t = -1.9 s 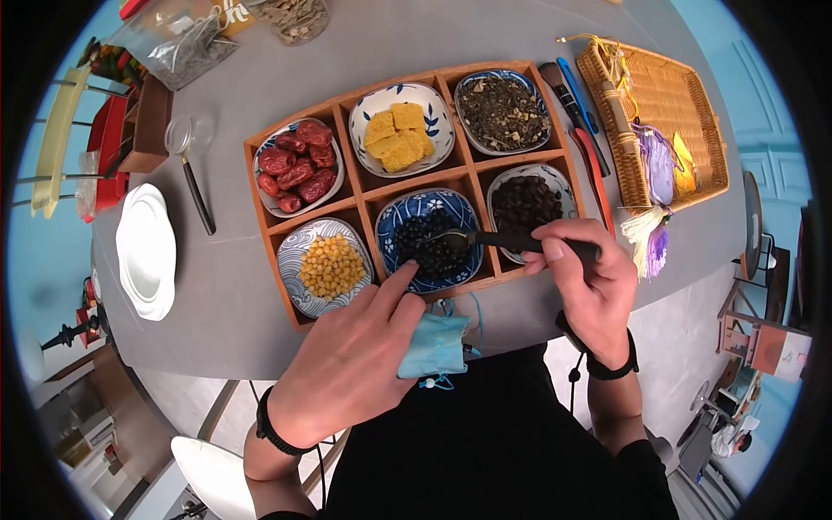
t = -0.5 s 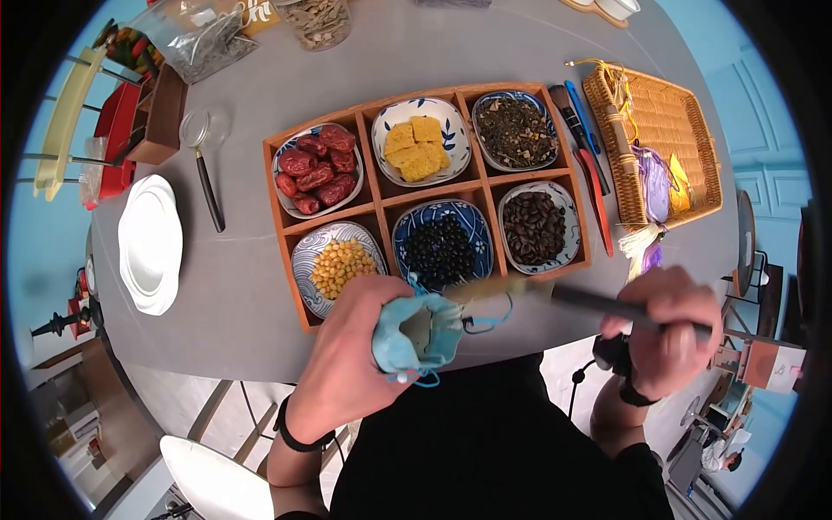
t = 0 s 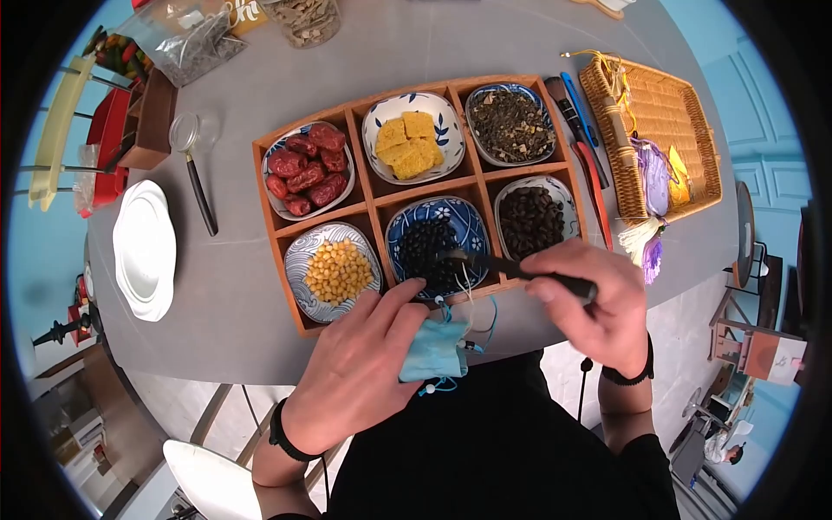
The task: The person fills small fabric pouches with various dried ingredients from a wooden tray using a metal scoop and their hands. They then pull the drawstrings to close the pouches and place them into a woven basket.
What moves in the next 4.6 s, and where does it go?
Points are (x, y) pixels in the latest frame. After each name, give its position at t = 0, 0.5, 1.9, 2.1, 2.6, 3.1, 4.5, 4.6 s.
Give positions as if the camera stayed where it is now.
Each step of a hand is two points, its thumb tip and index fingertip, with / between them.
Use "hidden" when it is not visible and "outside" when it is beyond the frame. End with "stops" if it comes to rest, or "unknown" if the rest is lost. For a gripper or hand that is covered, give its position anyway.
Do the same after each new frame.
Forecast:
metal scoop with black handle: (507, 266) (508, 245) (519, 228) (501, 236) (509, 247) (513, 239) (513, 236) (514, 252)
light blue drawstring pouch: (435, 350) (443, 349) (437, 357) (439, 353) (450, 352) (433, 370) (444, 356) (444, 357)
right hand: (529, 286)/(535, 261) (549, 236)/(537, 230) (570, 243)/(557, 223) (541, 242)/(527, 224) (555, 235)/(543, 230) (575, 211)/(553, 220) (558, 249)/(542, 237) (558, 251)/(544, 242)

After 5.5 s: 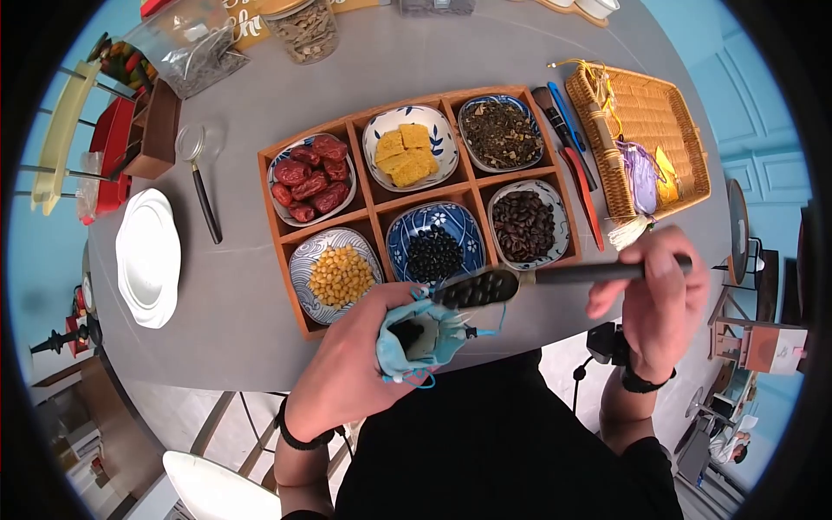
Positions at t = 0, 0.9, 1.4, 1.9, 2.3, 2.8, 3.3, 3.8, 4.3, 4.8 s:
metal scoop with black handle: (559, 274) (509, 229) (504, 250) (532, 303) (517, 233) (508, 228) stops
light blue drawstring pouch: (420, 338) (442, 348) (431, 356) (416, 333) (353, 334) (391, 308) (495, 343) (527, 312) (511, 326) (551, 377)
left hand: (429, 369)/(415, 302) (419, 375)/(426, 313) (418, 378)/(420, 316) (429, 357)/(401, 300) (390, 365)/(353, 300) (414, 354)/(434, 302) (472, 401)/(533, 309) (524, 347)/(522, 284) (397, 346)/(449, 262) (531, 338)/(515, 363)
right hand: (654, 250)/(624, 257) (548, 240)/(535, 227) (549, 223)/(531, 234) (625, 301)/(601, 299) (573, 245)/(561, 223) (584, 236)/(578, 217) (564, 337)/(543, 305) (583, 313)/(582, 295) (614, 314)/(608, 293) (589, 364)/(602, 283)

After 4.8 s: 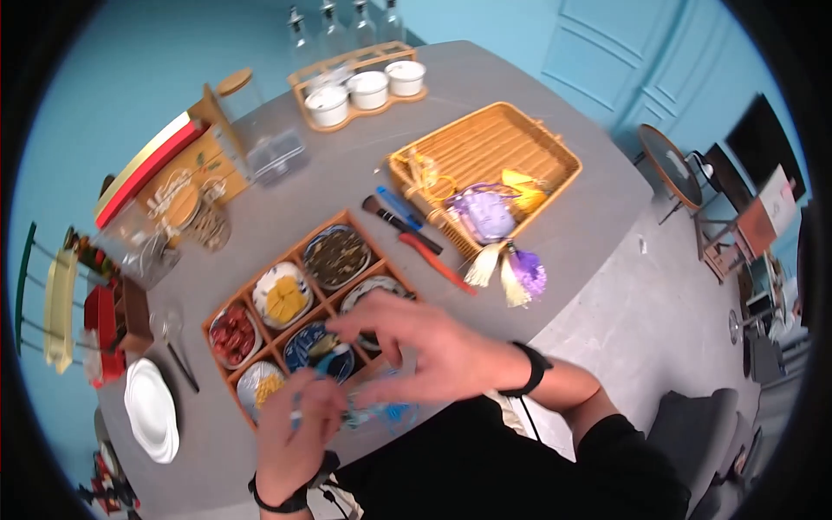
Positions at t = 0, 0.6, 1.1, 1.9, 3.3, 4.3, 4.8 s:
light blue drawstring pouch: (368, 409) (385, 394) (545, 162) (444, 150) stops
lavender drawstring pouch: (486, 214) (486, 214) (486, 214) (486, 214) (411, 427) (376, 437) (350, 449)
left hand: (320, 383)/(335, 405) (331, 346)/(358, 381) (302, 377)/(312, 352) (299, 417)/(305, 417) (415, 453)/(410, 387) (376, 464)/(357, 407) (366, 466)/(331, 408)
right hand: (367, 389)/(339, 333) (395, 409)/(382, 370) (527, 148)/(541, 166) (466, 171)/(467, 165) (420, 430)/(405, 424) (406, 412)/(380, 402) (389, 317)/(375, 305)

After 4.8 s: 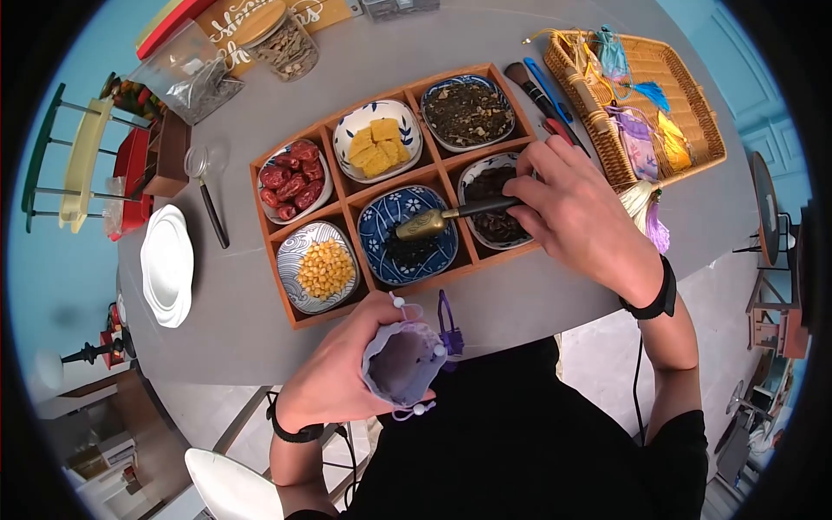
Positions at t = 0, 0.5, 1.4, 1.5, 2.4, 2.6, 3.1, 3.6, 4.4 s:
metal scoop with black handle: (468, 209) (622, 188) (569, 202) (572, 202) (591, 170) (558, 179) (562, 199) (578, 187) (608, 182)
lavender drawstring pouch: (403, 364) (470, 345) (491, 306) (471, 300) (487, 293) (493, 295) (510, 301) (463, 287) (493, 305)
left hand: (426, 403)/(411, 317) (467, 364)/(475, 303) (493, 330)/(494, 256) (478, 326)/(470, 253) (492, 317)/(477, 242) (491, 315)/(483, 245) (503, 316)/(496, 257) (477, 313)/(454, 238) (494, 322)/(487, 249)
right hand: (526, 215)/(517, 193) (665, 215)/(666, 188) (605, 182)/(593, 188) (610, 183)/(595, 189) (637, 176)/(624, 162) (594, 182)/(584, 169) (592, 182)/(582, 187) (629, 167)/(613, 173) (647, 192)/(641, 178)

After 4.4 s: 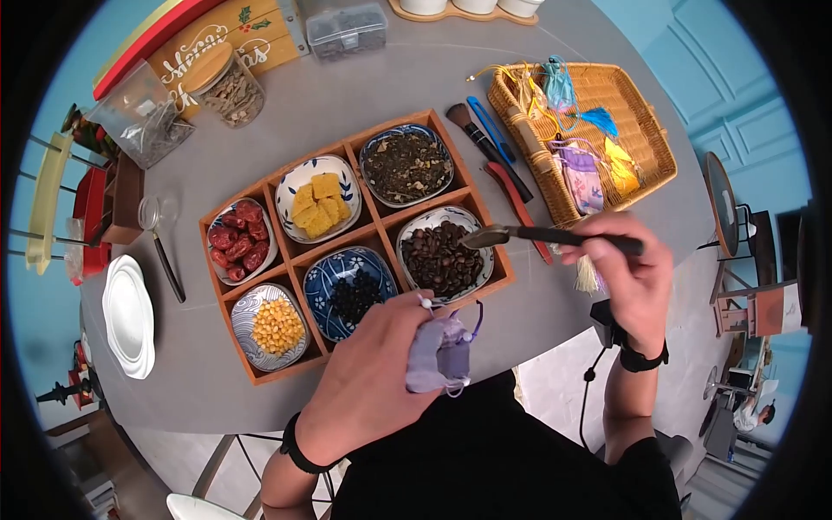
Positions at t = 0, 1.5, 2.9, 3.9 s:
metal scoop with black handle: (546, 235) (516, 246) (507, 239) (529, 297)
lavender drawstring pouch: (438, 355) (429, 351) (453, 349) (434, 330)
left hand: (440, 374)/(425, 311) (434, 376)/(415, 317) (451, 369)/(435, 312) (458, 361)/(426, 295)
right hand: (585, 245)/(580, 230) (563, 223)/(547, 231) (542, 224)/(528, 224) (602, 285)/(583, 281)

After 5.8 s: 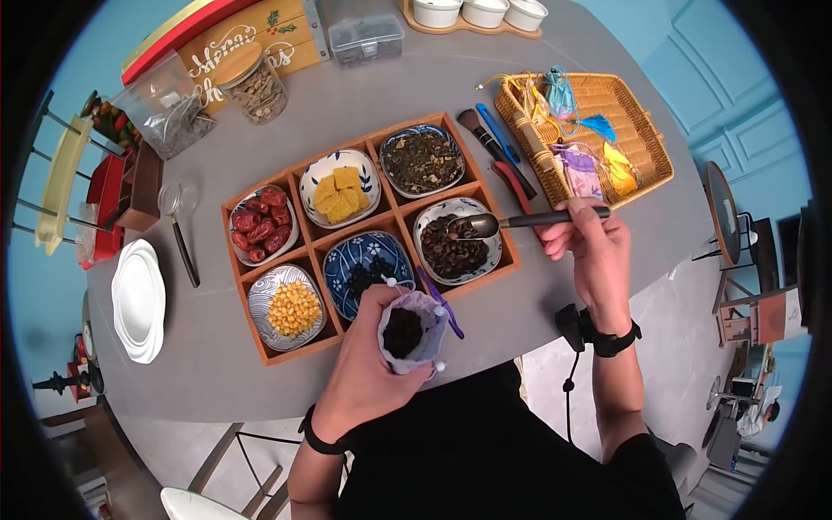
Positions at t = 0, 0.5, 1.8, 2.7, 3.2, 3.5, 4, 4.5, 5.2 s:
metal scoop with black handle: (525, 220) (545, 273) (432, 292) stops
lavender drawstring pouch: (411, 333) (416, 319) (239, 246) (231, 200) (192, 191) (215, 196) (214, 221) (201, 279) (317, 189)
left hand: (430, 350)/(406, 296) (445, 345)/(417, 288) (273, 283)/(256, 211) (197, 182)/(249, 163) (149, 176)/(181, 145) (181, 170)/(205, 149) (116, 184)/(195, 129) (72, 231)/(104, 182) (199, 70)/(294, 96)
right hand: (577, 200)/(559, 205) (610, 276)/(592, 260) (364, 155)/(315, 118) (314, 155)/(306, 157) (283, 169)/(270, 166) (280, 149)/(293, 166) (275, 197)/(319, 225) (361, 219)/(408, 244) (285, 234)/(265, 144)

